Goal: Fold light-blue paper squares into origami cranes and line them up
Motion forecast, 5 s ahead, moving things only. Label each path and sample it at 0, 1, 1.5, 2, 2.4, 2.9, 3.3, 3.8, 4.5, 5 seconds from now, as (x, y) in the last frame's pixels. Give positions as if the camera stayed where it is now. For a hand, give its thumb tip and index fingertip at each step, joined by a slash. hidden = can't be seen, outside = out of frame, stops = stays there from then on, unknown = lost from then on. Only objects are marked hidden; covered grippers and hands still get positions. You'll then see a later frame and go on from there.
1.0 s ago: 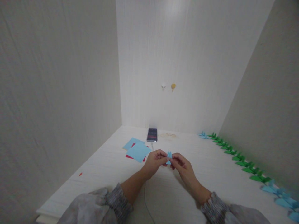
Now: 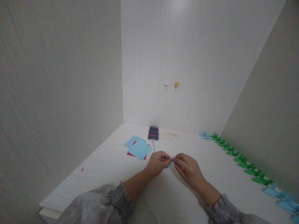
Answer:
light-blue origami crane: (171, 162) (172, 160) (172, 157) (172, 155) (173, 156) (173, 159) (173, 157) (174, 157) (174, 156) (172, 159)
left hand: (172, 160)/(171, 161) (174, 167)/(173, 158) (174, 165)/(173, 155) (173, 161)/(172, 157) stops

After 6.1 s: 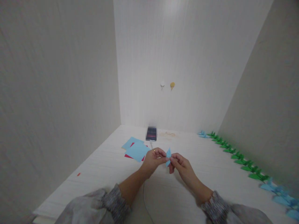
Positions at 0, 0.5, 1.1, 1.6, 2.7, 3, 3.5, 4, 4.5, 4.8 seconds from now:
left hand: (168, 159)/(165, 156) (168, 159)/(161, 152) (168, 158)/(166, 154) (170, 158)/(175, 168) (168, 159)/(166, 154) (168, 160)/(167, 154) (168, 160)/(166, 157) (170, 167)/(168, 158) (169, 163)/(166, 157) (168, 161)/(166, 157)
right hand: (171, 158)/(170, 162) (170, 159)/(170, 164) (170, 158)/(172, 163) (168, 159)/(170, 162) (170, 160)/(173, 157) (171, 159)/(172, 157) (170, 161)/(170, 160) (173, 158)/(171, 161) (169, 162)/(168, 157) (169, 162)/(170, 157)

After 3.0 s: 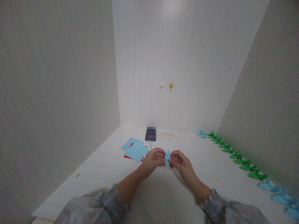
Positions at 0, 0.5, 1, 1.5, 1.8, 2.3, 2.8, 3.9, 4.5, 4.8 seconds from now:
left hand: (167, 160)/(166, 155) (167, 160)/(165, 157) (169, 167)/(167, 158) (168, 163)/(165, 157) (167, 161)/(165, 157) (167, 161)/(167, 157) (167, 162)/(168, 160) (168, 160)/(165, 157) (168, 161)/(163, 158) (167, 160)/(161, 155)
right hand: (170, 159)/(171, 157) (169, 161)/(169, 160) (172, 158)/(170, 161) (168, 162)/(167, 157) (168, 162)/(170, 157) (169, 162)/(171, 159) (171, 164)/(171, 163) (169, 160)/(170, 155) (169, 160)/(170, 153) (168, 159)/(172, 152)

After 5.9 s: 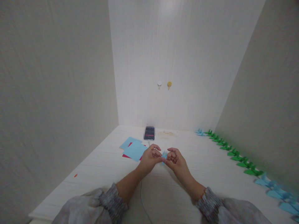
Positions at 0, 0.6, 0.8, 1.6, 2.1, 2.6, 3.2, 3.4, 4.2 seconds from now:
left hand: (166, 159)/(160, 151) (166, 162)/(161, 153) (166, 162)/(160, 152) (168, 162)/(167, 153) (167, 164)/(163, 153) (166, 158)/(164, 152) (163, 153)/(161, 150) (162, 153)/(161, 149) (162, 154)/(160, 154)
right hand: (164, 159)/(169, 151) (166, 161)/(166, 153) (167, 161)/(168, 151) (168, 159)/(169, 150) (167, 158)/(165, 153) (170, 157)/(168, 153) (171, 157)/(171, 153) stops

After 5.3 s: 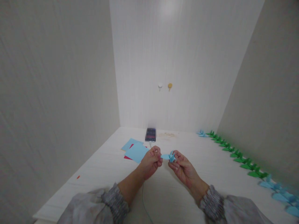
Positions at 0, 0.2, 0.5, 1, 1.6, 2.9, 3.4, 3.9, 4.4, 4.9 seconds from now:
light-blue origami crane: (171, 157) (171, 156) (167, 161) (165, 157) (168, 162) (166, 164) stops
left hand: (161, 153)/(159, 153) (156, 148)/(161, 150) (165, 158)/(166, 156) (163, 156)/(163, 153) (166, 162)/(166, 158) (167, 162)/(167, 161) stops
right hand: (175, 159)/(175, 155) (175, 158)/(175, 154) (171, 158)/(172, 159) (174, 159)/(172, 150) (171, 160)/(172, 166) (173, 161)/(168, 157) (173, 162)/(168, 159) (172, 163)/(169, 162) stops

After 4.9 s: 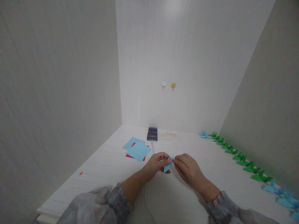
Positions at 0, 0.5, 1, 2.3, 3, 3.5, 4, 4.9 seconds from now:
right hand: (176, 164)/(171, 162) (176, 165)/(171, 162) (175, 159)/(173, 162) (173, 165)/(174, 170) (174, 165)/(174, 169) (173, 162)/(174, 166) (172, 163)/(170, 163) (172, 161)/(173, 166)

